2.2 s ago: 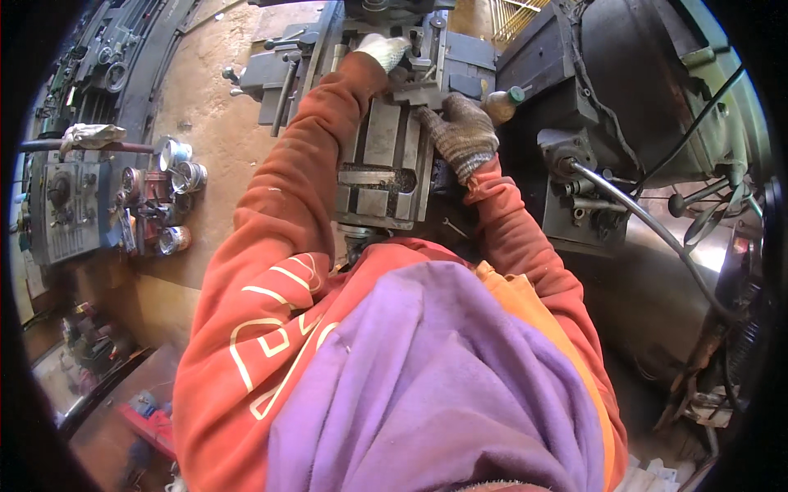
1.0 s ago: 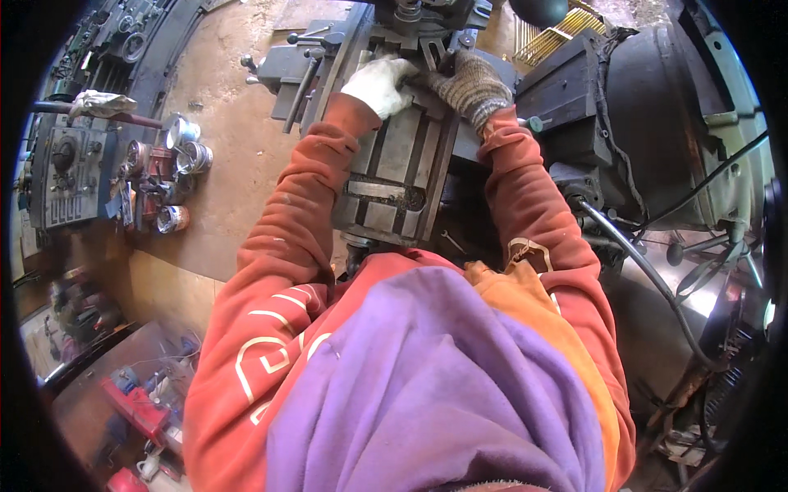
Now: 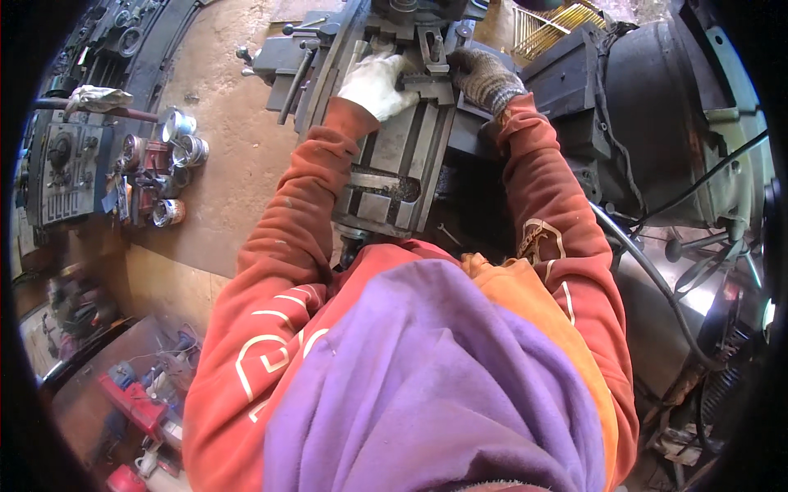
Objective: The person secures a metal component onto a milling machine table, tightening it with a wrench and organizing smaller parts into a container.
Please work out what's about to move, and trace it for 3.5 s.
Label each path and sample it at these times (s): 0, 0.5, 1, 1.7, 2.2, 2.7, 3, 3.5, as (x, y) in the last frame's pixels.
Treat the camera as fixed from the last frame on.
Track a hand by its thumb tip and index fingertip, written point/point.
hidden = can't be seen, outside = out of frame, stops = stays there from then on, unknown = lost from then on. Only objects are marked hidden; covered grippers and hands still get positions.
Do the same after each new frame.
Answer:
slotted steel strap clamp: (432, 49) (432, 49) (432, 49) (449, 55) (439, 59) (441, 58) (441, 53) (451, 42)
short steel bolt: hidden (460, 99) (398, 147) stops
left hand: (414, 91)/(406, 67) (417, 94)/(409, 65) (416, 91)/(408, 67) (425, 89)/(411, 55) (432, 76)/(412, 55) (439, 92)/(410, 57) (439, 108)/(414, 65) (439, 92)/(413, 64)
right hand: (455, 78)/(448, 62) (464, 109)/(470, 98) (424, 80)/(453, 66) (465, 71)/(458, 44) (456, 52)/(457, 34) (446, 37)/(453, 33) (454, 33)/(454, 28) (477, 50)/(480, 42)

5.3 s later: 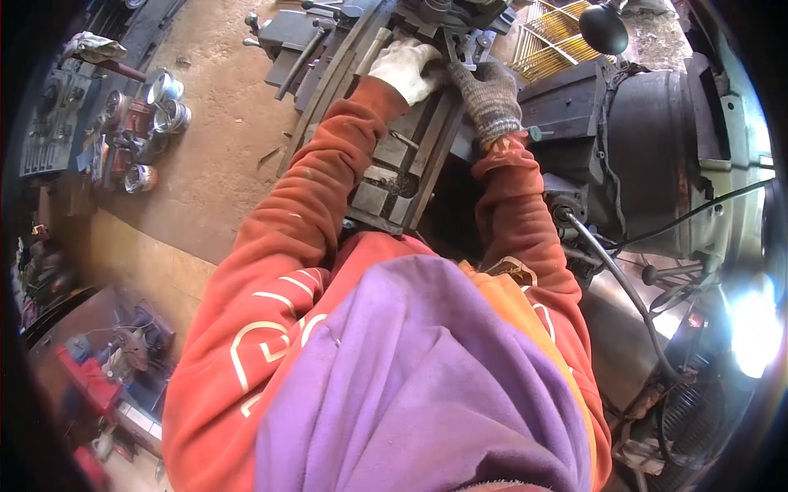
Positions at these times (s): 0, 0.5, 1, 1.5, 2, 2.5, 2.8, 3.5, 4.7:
stepped steel block: (440, 74) (441, 79) (445, 81) (459, 88) stops
thick metal washer: hidden hidden hidden (555, 255) (555, 255) (555, 255) (545, 244) (529, 249) hidden
left hand: (431, 74)/(436, 51) (429, 87)/(436, 60) (426, 77)/(433, 58) (457, 39)/(444, 11) (450, 45)/(435, 21) (521, 245)/(533, 238) (530, 264)/(542, 259) (538, 226)/(537, 245) (474, 39)/(470, 18)
right hand: (447, 65)/(474, 65) (448, 68)/(468, 68) (441, 92)/(475, 76) (440, 150)/(459, 128) (506, 267)/(516, 253) (532, 290)/(541, 280) (536, 245)/(542, 239) (524, 246)/(535, 236) (535, 267)/(542, 261)

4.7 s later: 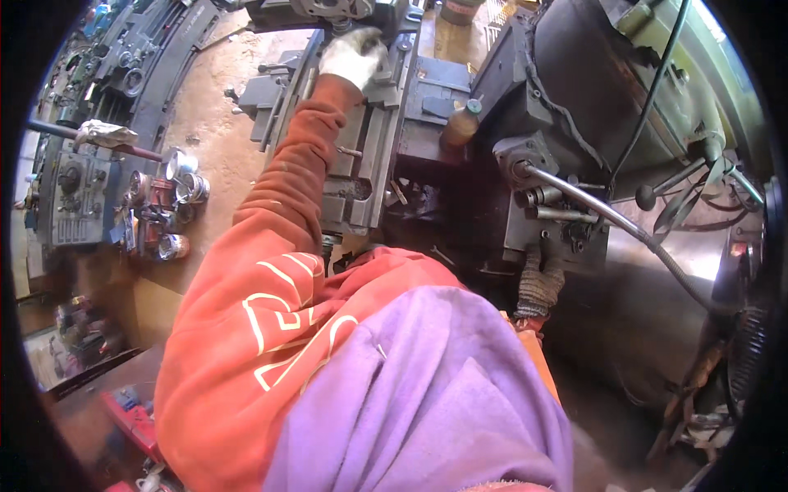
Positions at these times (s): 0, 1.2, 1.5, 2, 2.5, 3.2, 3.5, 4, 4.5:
small dark metal block: hidden hidden hidden (735, 288) (740, 286) (746, 284) (729, 306) (503, 280) (404, 88)
left hand: (385, 48)/(378, 32) (393, 127)/(392, 106) (529, 270)/(540, 259) (728, 254)/(734, 245) (726, 269)/(729, 271) (745, 266)/(745, 260) (726, 282)/(722, 286) (492, 275)/(506, 263) (375, 110)/(375, 93)
right hand: (534, 246)/(544, 238) (575, 284)/(584, 279) (685, 341)/(694, 342) (688, 336)/(705, 335) (692, 334)/(706, 332) (696, 334)/(708, 333) (698, 331)/(709, 324) (561, 311)/(568, 282) (410, 99)/(421, 86)

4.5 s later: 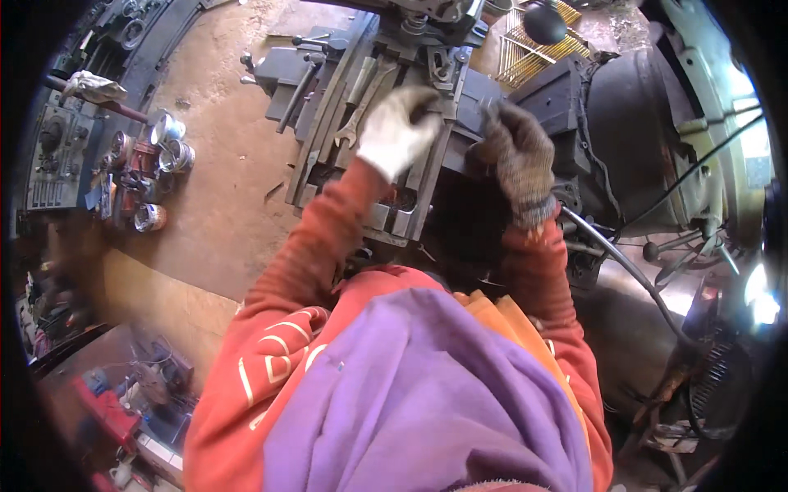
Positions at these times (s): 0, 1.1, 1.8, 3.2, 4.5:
small dark metal block: (489, 114) (495, 88) hidden hidden hidden
left hand: (436, 120)/(436, 101) (452, 61)/(445, 48) (430, 58)/(420, 45) (451, 78)/(432, 63) (720, 300)/(724, 288)
right hand: (487, 124)/(492, 111) (489, 98)/(493, 91) (444, 81)/(460, 64) (462, 172)/(464, 150) (663, 362)/(675, 361)

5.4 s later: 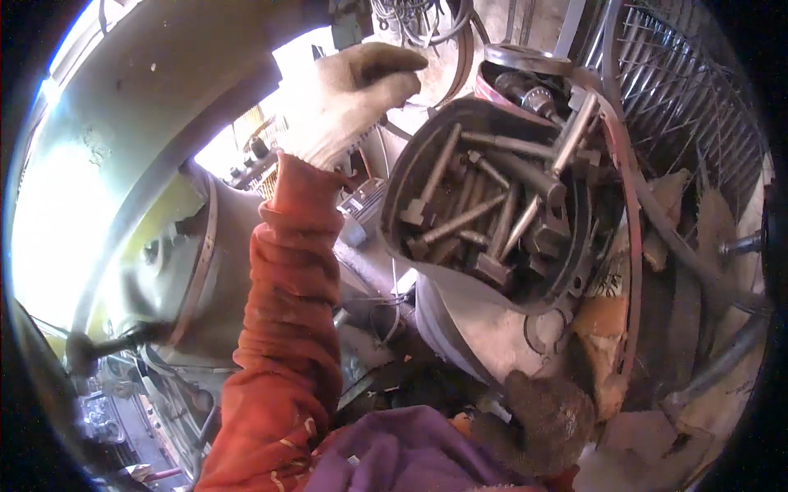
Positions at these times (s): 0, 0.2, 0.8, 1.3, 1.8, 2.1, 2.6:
steel hex nut: hidden hidden hidden outside (161, 415) (166, 396) (159, 395)
left hand: (412, 83)/(419, 66) (433, 102)/(443, 88) (480, 147)/(472, 119) outside/(386, 486) (165, 414)/(160, 408) (170, 400)/(165, 393) (163, 399)/(158, 392)
right hand: (492, 381)/(516, 344) (498, 383)/(521, 347) (483, 402)/(500, 373) (446, 423)/(451, 401) outside/(263, 476) (167, 399)/(164, 384) (155, 376)/(155, 362)

